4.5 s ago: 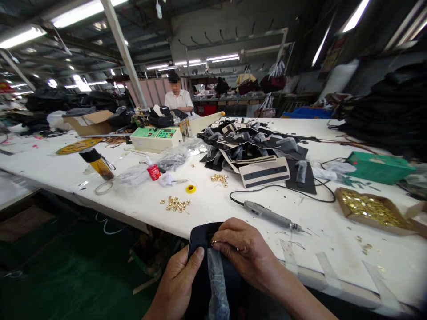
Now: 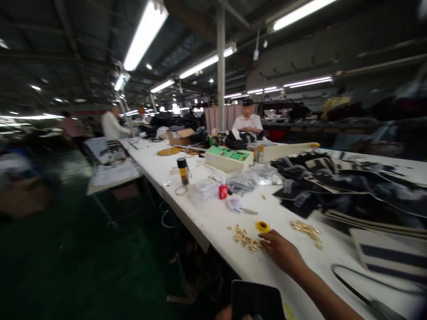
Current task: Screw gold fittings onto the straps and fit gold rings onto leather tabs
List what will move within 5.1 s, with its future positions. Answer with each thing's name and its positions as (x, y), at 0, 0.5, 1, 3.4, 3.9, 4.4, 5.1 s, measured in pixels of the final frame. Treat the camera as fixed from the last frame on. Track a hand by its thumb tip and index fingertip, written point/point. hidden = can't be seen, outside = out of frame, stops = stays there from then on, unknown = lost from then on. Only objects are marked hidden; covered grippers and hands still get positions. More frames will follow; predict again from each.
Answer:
black and beige bag panel with straps: (258, 304) outside outside hidden hidden outside outside
right hand: (262, 239)/(257, 239) (270, 249)/(272, 253) (304, 315)/(302, 317) unknown

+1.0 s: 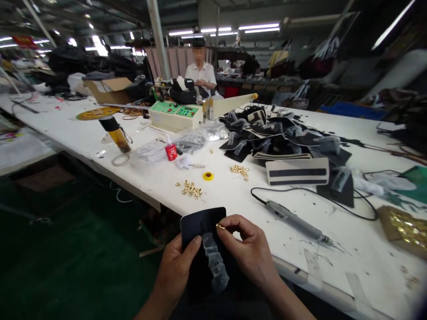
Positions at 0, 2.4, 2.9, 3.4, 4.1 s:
black and beige bag panel with straps: (208, 262) hidden hidden (251, 255) (252, 270)

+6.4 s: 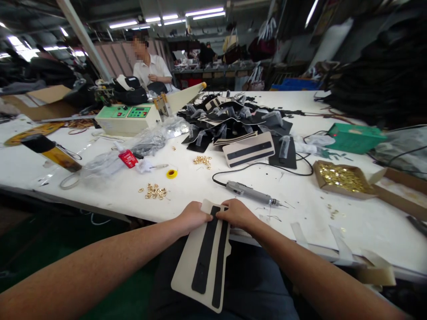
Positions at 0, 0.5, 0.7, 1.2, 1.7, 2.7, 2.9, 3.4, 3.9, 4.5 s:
black and beige bag panel with straps: (204, 256) (203, 256) (203, 256) (218, 238) (204, 258) (206, 240) (204, 241) (207, 244) (213, 238) (198, 247)
left hand: (212, 219)/(213, 216) (214, 220)/(212, 217) (214, 220)/(212, 217) (219, 224)/(218, 220) (210, 220)/(212, 219) (202, 238)/(210, 230) (198, 237)/(207, 229) (202, 242)/(213, 233) (208, 234)/(217, 231) (212, 212)/(214, 209)
right hand: (219, 217)/(220, 216) (219, 217)/(219, 217) (219, 218)/(219, 218) (226, 222)/(225, 221) (220, 219)/(218, 219) (219, 236)/(210, 227) (217, 236)/(209, 227) (221, 239)/(212, 227) (222, 234)/(213, 233) (219, 210)/(220, 214)

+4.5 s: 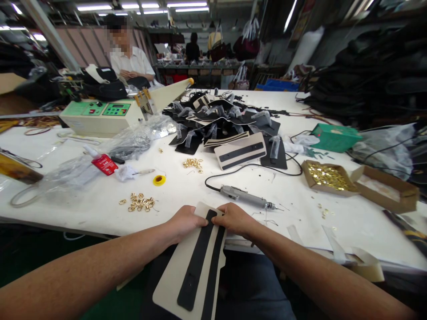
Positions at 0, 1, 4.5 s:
right hand: (215, 221)/(216, 225) (216, 222)/(214, 217) (342, 214)/(338, 217)

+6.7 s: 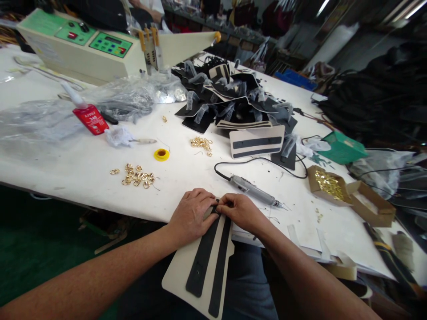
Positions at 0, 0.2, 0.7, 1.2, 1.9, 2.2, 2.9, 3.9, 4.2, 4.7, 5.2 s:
black and beige bag panel with straps: (202, 261) (201, 262) (203, 258) (201, 259) (200, 265) (200, 265) (201, 263) (228, 265) (213, 256) (188, 264) (147, 301)
gray electric screwdriver: (254, 191) (254, 191) (254, 191) (265, 181) (259, 189) (260, 191) (252, 188) (250, 184) (253, 188) stops
left hand: (217, 213)/(219, 204) (216, 213)/(219, 204) (216, 214)/(219, 206) (216, 214)/(219, 206) (216, 214)/(218, 206) (217, 214)/(218, 205) (217, 214)/(217, 207) (220, 221)/(218, 204) (189, 232)/(185, 218) (147, 265)/(132, 244) (160, 296)/(161, 294)
right hand: (219, 208)/(219, 211) (220, 208)/(220, 210) (244, 194)/(247, 185) (268, 179)/(254, 181) (225, 192)/(229, 195) (223, 195)/(228, 196) (220, 190)/(224, 199) (254, 190)/(255, 183) (278, 244)/(267, 244) (225, 280)/(217, 274) (144, 308)/(132, 306)

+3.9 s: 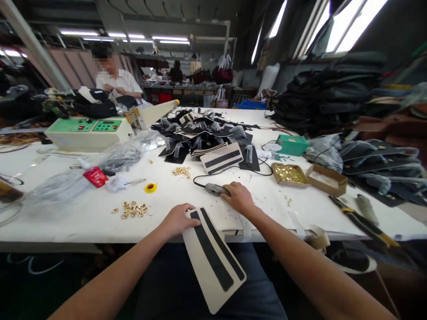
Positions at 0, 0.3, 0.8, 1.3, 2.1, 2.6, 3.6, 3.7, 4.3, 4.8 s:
black and beige bag panel with straps: (212, 258) (197, 251) (174, 257) (142, 273) (135, 273) (127, 280) (184, 305) (186, 305) (182, 302) (182, 300)
gold ring fitting: hidden hidden hidden hidden hidden (133, 219) (185, 290) (186, 289) (182, 284) (182, 282)
left hand: (199, 222)/(197, 212) (173, 233)/(171, 228) (144, 269)/(132, 260) (152, 276)/(153, 273) (137, 274)/(137, 270) (130, 278)/(131, 274) (172, 305)/(181, 292) (173, 306)/(183, 292) (172, 301)/(180, 288) (172, 295)/(179, 287)
right hand: (222, 193)/(222, 189) (235, 222)/(234, 228) (197, 253)/(194, 254) (139, 269)/(132, 271) (134, 215)/(139, 212) (131, 219)/(137, 222) (187, 289)/(188, 292) (187, 291)/(188, 291) (186, 283)/(185, 291) (183, 282)/(182, 290)

